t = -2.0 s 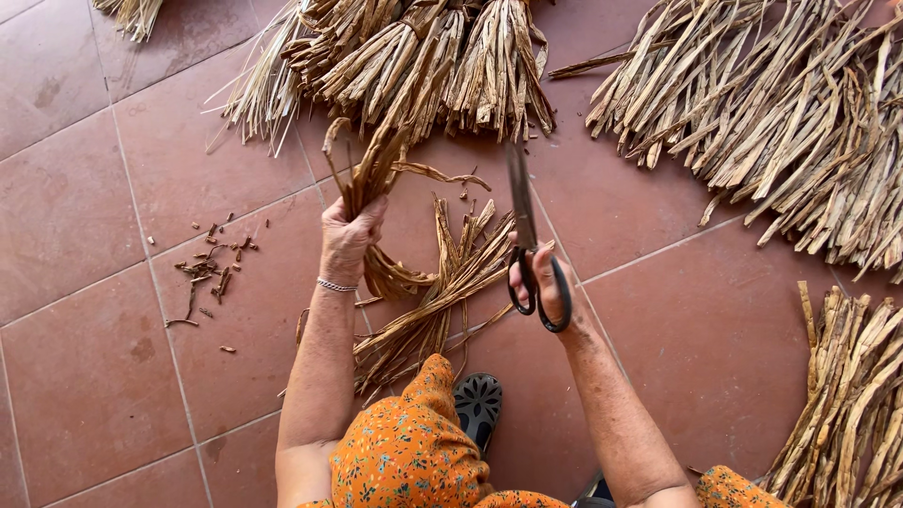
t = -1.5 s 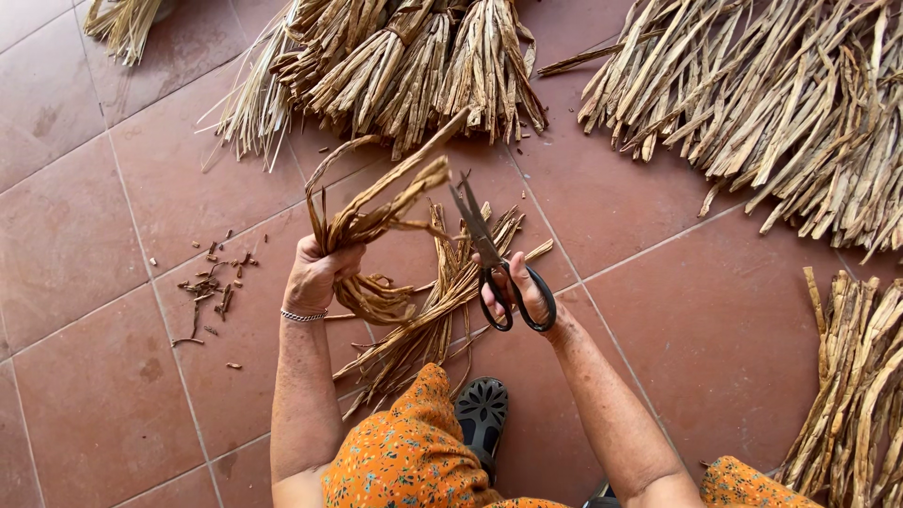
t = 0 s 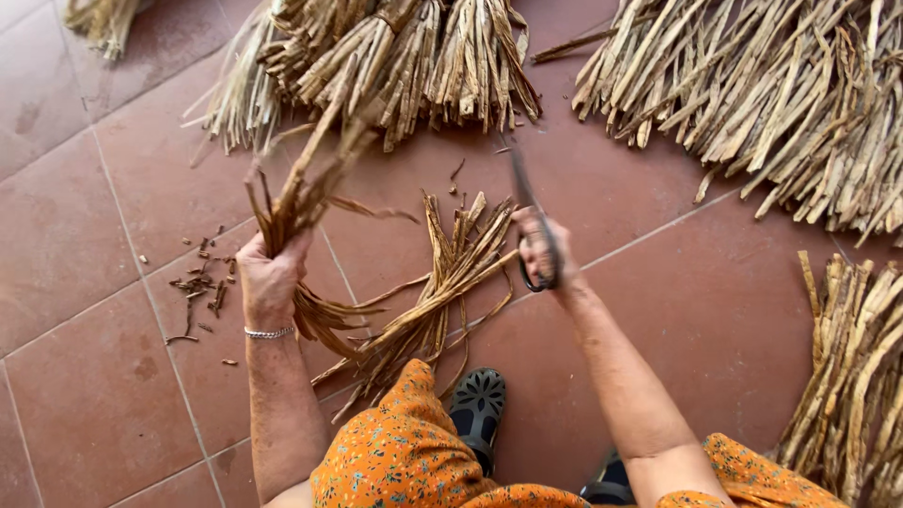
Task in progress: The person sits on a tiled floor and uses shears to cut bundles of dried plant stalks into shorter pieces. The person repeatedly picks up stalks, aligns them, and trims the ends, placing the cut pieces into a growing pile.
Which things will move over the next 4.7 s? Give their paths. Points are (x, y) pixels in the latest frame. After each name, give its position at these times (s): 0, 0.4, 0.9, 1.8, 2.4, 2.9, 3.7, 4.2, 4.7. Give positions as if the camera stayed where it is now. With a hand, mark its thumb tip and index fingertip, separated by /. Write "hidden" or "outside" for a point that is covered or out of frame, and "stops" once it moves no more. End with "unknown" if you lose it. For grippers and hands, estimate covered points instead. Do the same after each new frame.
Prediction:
black-handled shears: (532, 219) (457, 299) (444, 320) (444, 320) (444, 320) (444, 320) (444, 320) (444, 320) (430, 308)
bundle of thick dried stalks: (285, 237) (284, 200) (489, 220) (806, 410) (678, 377) (717, 401) (757, 400) (778, 388) (778, 388)
left hand: (310, 230)/(307, 227) (301, 194)/(305, 197) (453, 236)/(450, 218) (592, 338)/(615, 296) (513, 334)/(526, 306) (501, 333)/(513, 306) (487, 325)/(491, 301) (459, 322)/(462, 303) (399, 298)/(393, 276)
right hand: (528, 216)/(511, 217) (463, 321)/(462, 286) (450, 300)/(428, 293) (770, 404)/(777, 395) (647, 435)/(688, 419) (653, 436)/(707, 417) (755, 361)/(751, 325) (677, 445)/(683, 442) (631, 379)/(634, 373)

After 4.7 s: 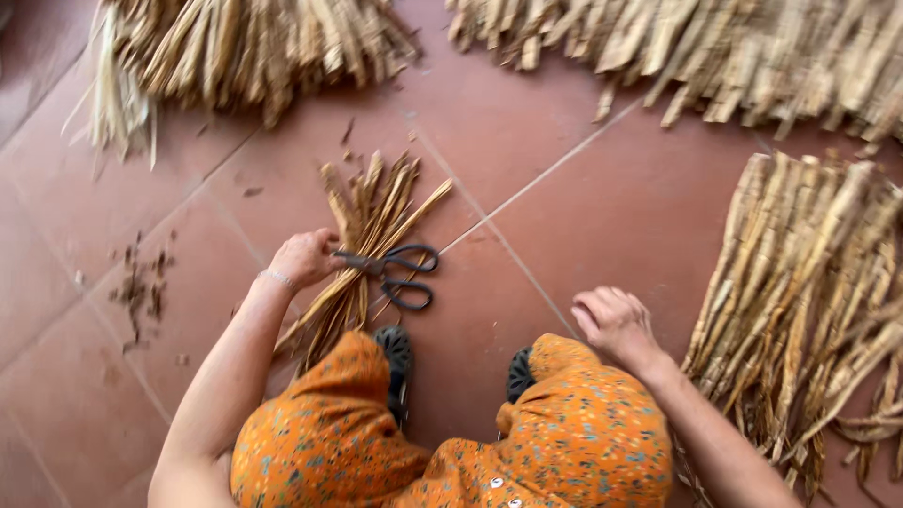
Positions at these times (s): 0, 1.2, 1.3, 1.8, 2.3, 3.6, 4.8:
black-handled shears: (378, 267) (432, 260) (461, 243) (568, 200) (540, 191) (546, 200) (553, 183)
bundle of thin dried stalks: (356, 268) (386, 270) (386, 262) (326, 242) (277, 263) (289, 267) (289, 267)
pair of thin dried stalks: hidden hidden hidden (459, 253) (459, 253) (441, 253) (356, 241)
left hand: (343, 262)/(336, 240) (409, 293)/(384, 254) (400, 283)/(385, 256) (335, 249)/(327, 237) (327, 263)/(300, 246) (431, 231)/(435, 235) (350, 210)/(353, 209)
right hand: (578, 311)/(581, 305) (462, 278)/(465, 257) (474, 257)/(482, 235) (570, 230)/(585, 214) (519, 225)/(529, 219) (430, 250)/(432, 247) (561, 187)/(577, 179)

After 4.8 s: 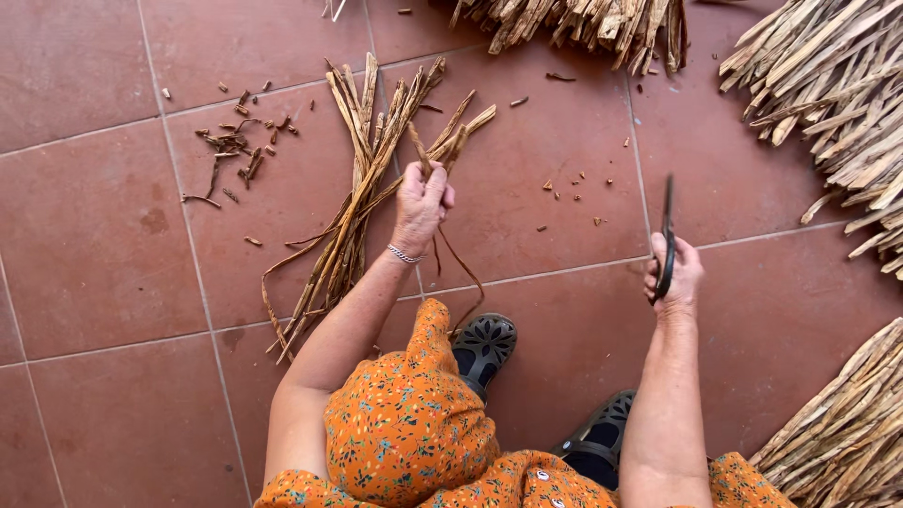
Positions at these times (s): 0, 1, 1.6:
black-handled shears: (666, 243) (537, 236) (554, 225)
pair of thin dried stalks: (430, 205) (476, 225) (352, 196)
left hand: (445, 173)/(447, 173) (489, 194)/(495, 196) (359, 149)/(352, 152)
right hand: (652, 241)/(665, 239) (544, 241)/(521, 225) (562, 225)/(541, 224)

